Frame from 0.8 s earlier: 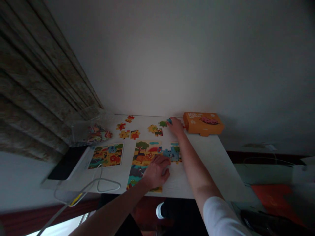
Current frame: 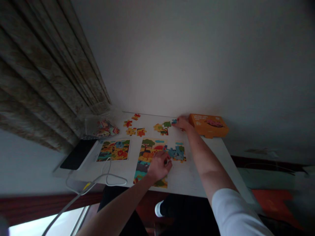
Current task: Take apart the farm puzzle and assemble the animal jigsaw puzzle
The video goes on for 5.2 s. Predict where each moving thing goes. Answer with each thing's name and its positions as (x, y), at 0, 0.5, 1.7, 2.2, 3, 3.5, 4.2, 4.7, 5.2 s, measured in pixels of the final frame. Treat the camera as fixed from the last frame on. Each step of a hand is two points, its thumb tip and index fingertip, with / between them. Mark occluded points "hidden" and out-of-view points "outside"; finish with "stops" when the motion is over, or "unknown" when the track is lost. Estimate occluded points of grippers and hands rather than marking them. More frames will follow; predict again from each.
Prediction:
yellow puzzle piece: (158, 127) (158, 127) (158, 127) (158, 127) (158, 127) (158, 127) (161, 129) (167, 147) (170, 172)
blue and teal puzzle piece: (175, 122) (186, 129) (176, 143) (173, 147) stops
left hand: (168, 161)/(170, 162) (167, 160)/(169, 161) (161, 153)/(162, 147) (161, 152)/(162, 147) (176, 156)/(177, 146) (166, 143)/(166, 135) (162, 131)/(159, 123) (166, 151)/(164, 144) (169, 179)/(168, 173)
right hand: (172, 125)/(176, 121) (182, 130)/(185, 128) (173, 144)/(172, 138) (178, 144)/(176, 142) (179, 151)/(177, 146) (181, 149)/(179, 146) (183, 146)/(182, 145) (186, 146)/(185, 147) (171, 176)/(172, 172)

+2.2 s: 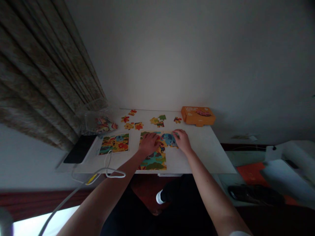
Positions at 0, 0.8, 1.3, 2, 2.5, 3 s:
yellow puzzle piece: (155, 121) (155, 121) (155, 121) (157, 122) (163, 136) (168, 156)
left hand: (158, 142)/(159, 138) (172, 144)/(172, 136) (162, 133)/(162, 127) (158, 124)/(154, 117) (163, 140)/(161, 134) (168, 162)/(166, 156)
right hand: (173, 134)/(171, 132) (174, 140)/(172, 136) (176, 137)/(174, 135) (177, 135)/(177, 135) (180, 134)/(180, 135) (169, 158)/(169, 156)

